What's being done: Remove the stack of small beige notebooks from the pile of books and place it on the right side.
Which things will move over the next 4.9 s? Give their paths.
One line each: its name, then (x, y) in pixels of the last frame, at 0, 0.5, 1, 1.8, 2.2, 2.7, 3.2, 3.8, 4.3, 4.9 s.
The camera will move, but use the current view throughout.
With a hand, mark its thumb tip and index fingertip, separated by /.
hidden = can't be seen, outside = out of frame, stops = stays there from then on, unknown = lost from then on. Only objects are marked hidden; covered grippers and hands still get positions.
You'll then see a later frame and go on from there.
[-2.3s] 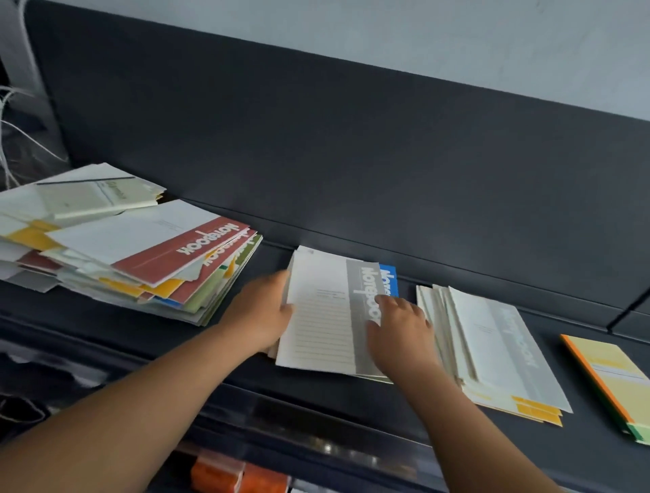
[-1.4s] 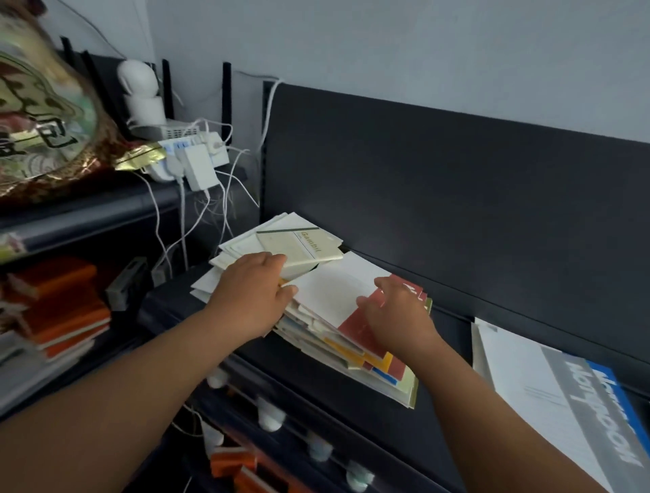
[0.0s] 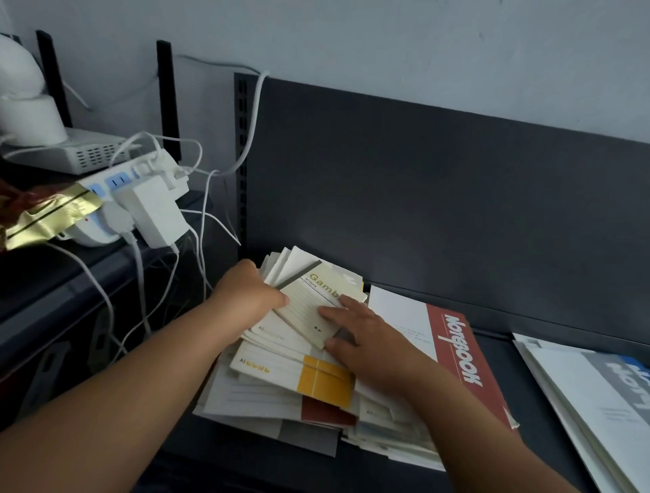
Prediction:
small beige Gambit notebook: (317, 303) (313, 300) (305, 231) (562, 308) outside outside outside outside outside outside
stack of beige notebooks with gray band: (295, 335) (297, 336) (295, 268) (511, 324) outside outside outside outside outside outside
left hand: (288, 299)/(261, 274) (290, 302)/(285, 289) (270, 252)/(264, 224) (492, 338)/(508, 321) outside outside outside outside outside outside
right hand: (324, 334)/(316, 300) (321, 337)/(312, 301) (346, 264)/(365, 257) (576, 340)/(585, 329) outside outside outside outside outside outside

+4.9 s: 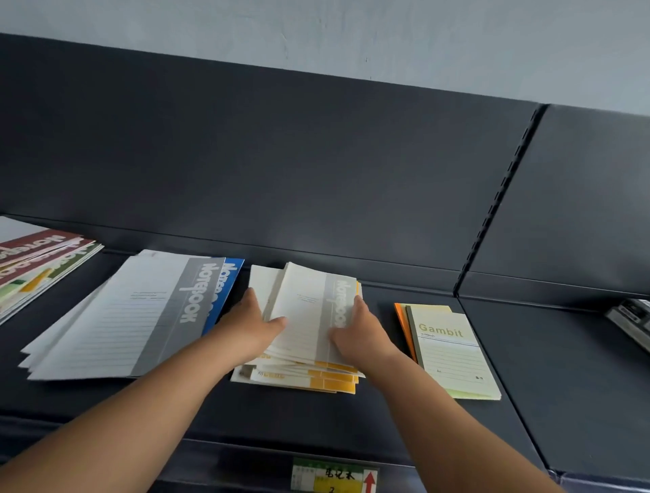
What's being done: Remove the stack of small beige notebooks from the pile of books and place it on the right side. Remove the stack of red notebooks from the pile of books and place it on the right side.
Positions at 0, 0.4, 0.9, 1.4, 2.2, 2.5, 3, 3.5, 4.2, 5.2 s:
stack of beige notebooks with gray band: (310, 315) (318, 305) stops
red and white notebook: (22, 239) (22, 239) (22, 239) (22, 239) (22, 239) (15, 267) (9, 270) (18, 230) (98, 226) (140, 316)
stack of yellow and white notebooks: hidden hidden hidden hidden hidden hidden outside outside (55, 199) (62, 222)
left hand: (286, 314)/(250, 281) (276, 313)/(251, 264) (134, 332)/(112, 277) outside outside outside outside outside outside outside
right hand: (336, 328)/(343, 304) (323, 321)/(339, 292) (205, 340)/(224, 297) outside outside outside outside outside (83, 284)/(76, 267) (178, 309)/(178, 316)

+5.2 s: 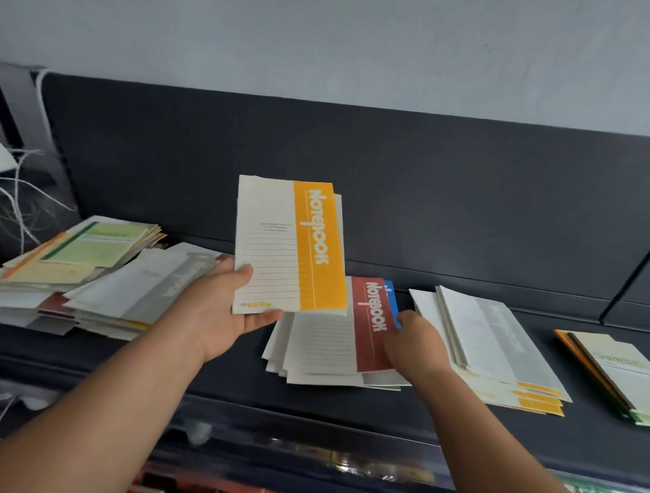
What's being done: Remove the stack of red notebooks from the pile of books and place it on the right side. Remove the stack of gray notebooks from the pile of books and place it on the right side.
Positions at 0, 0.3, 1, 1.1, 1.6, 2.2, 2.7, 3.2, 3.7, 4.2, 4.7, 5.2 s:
stack of yellow and white notebooks: (289, 246) (362, 267) (492, 315) (493, 319) (479, 344) (498, 346) stops
stack of gray and white notebooks: (147, 285) (147, 285) (147, 285) (147, 285) (147, 285) (147, 285) (174, 286) (192, 290) (214, 291) (205, 273) (242, 256) (373, 274)
left hand: (256, 267)/(270, 257) (329, 280)/(343, 277) (467, 325)/(467, 314) (470, 327)/(467, 316) (452, 334)/(432, 309) (285, 293)/(270, 264) (146, 277)/(127, 271) (162, 291)/(156, 290) (168, 284)/(174, 277) (153, 265)/(161, 260) (183, 240)/(190, 235) (332, 256)/(335, 246)
right hand: (390, 326)/(391, 333) (390, 295)/(389, 301) (545, 353)/(559, 337) (549, 353)/(559, 339) (532, 360)/(542, 338) (340, 308)/(351, 283) (197, 288)/(216, 279) (199, 293)/(227, 285) (223, 292)/(232, 284) (214, 281)/(221, 274) (256, 272)/(267, 268) (394, 302)/(399, 295)

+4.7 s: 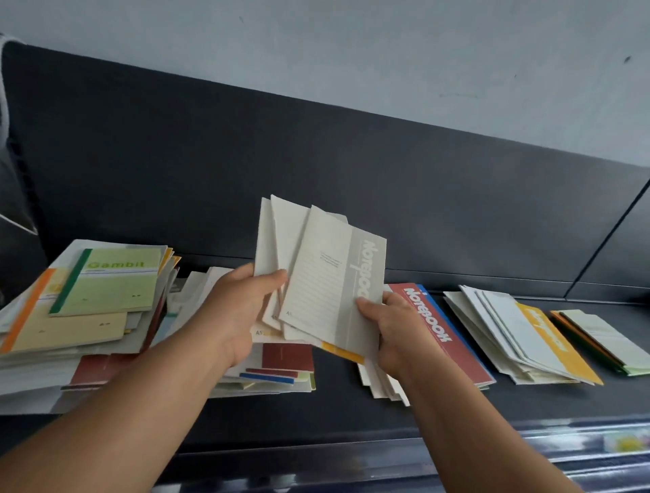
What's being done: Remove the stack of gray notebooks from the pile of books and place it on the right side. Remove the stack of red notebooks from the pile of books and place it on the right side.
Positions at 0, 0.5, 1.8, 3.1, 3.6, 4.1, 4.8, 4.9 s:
stack of gray and white notebooks: (325, 282) (459, 285) (523, 327) (516, 322) stops
stack of red and white notebooks: (254, 356) (254, 356) (254, 356) (254, 356) (251, 323) (264, 326) (271, 289) (273, 288)
left hand: (289, 274)/(291, 267) (431, 275)/(432, 264) (518, 319)/(471, 308) (315, 310)/(271, 290) (228, 324)/(199, 316) (221, 316)/(210, 302) (211, 290)/(232, 301) (214, 290)/(233, 301)
right hand: (353, 298)/(356, 291) (475, 310)/(471, 302) (545, 341)/(540, 320) (377, 314)/(364, 288) (281, 326)/(292, 312) (298, 329)/(302, 331) (321, 293)/(318, 292) (323, 294)/(323, 289)

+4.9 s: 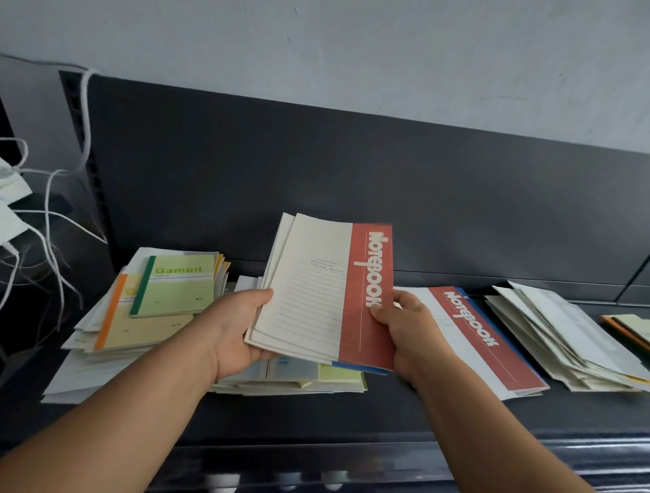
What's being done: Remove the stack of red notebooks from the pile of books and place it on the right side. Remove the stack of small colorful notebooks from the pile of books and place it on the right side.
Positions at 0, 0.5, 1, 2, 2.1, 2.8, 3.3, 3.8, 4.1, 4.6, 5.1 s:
stack of red and white notebooks: (325, 293) (362, 281) (422, 277) (453, 337) stops
small blue Gambit notebook: (276, 371) (276, 371) (276, 371) (276, 371) (276, 371) (285, 347) (279, 335) (281, 335) (292, 339) (293, 317) (276, 291)
bunch of green Gambit and assorted notebooks: (338, 375) (338, 375) (338, 375) (338, 375) (338, 375) (338, 375) (304, 363) (314, 356) (318, 361) (325, 332) (308, 301)
left hand: (273, 294)/(289, 304) (310, 286)/(316, 284) (373, 274)/(381, 269) (426, 330)/(391, 306) (415, 320)/(382, 291) (311, 381)/(270, 318) (288, 305)/(264, 283) (301, 311)/(273, 292) (310, 319)/(274, 302) (294, 316)/(282, 302) (276, 292)/(256, 283)
right hand: (372, 298)/(372, 293) (410, 309)/(412, 297) (489, 306)/(486, 292) (465, 329)/(460, 307) (449, 324)/(442, 299) (326, 331)/(329, 301) (308, 375)/(336, 317) (311, 383)/(352, 319) (315, 372)/(356, 316) (328, 342)/(364, 310) (329, 328)/(349, 307)

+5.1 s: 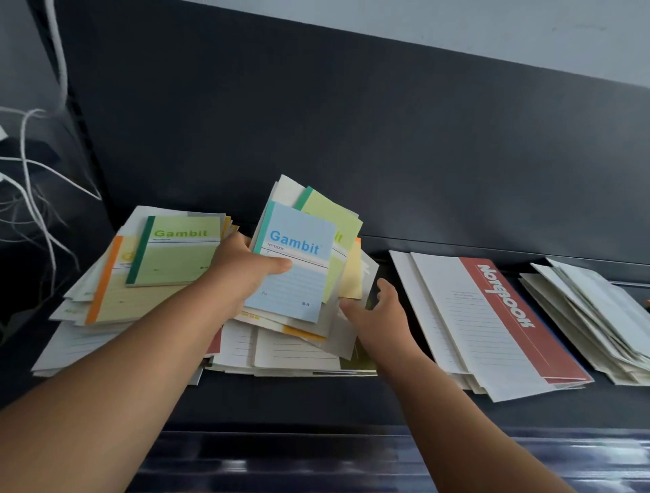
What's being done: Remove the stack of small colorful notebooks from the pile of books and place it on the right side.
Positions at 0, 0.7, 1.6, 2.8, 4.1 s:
small blue Gambit notebook: (291, 262) (297, 273) (463, 278) outside outside
bunch of green Gambit and assorted notebooks: (327, 274) (330, 268) (488, 270) outside outside
left hand: (290, 262)/(268, 251) (297, 273)/(286, 252) (467, 261)/(440, 246) outside outside
right hand: (349, 304)/(371, 282) (351, 289)/(364, 279) (478, 294)/(522, 273) outside outside

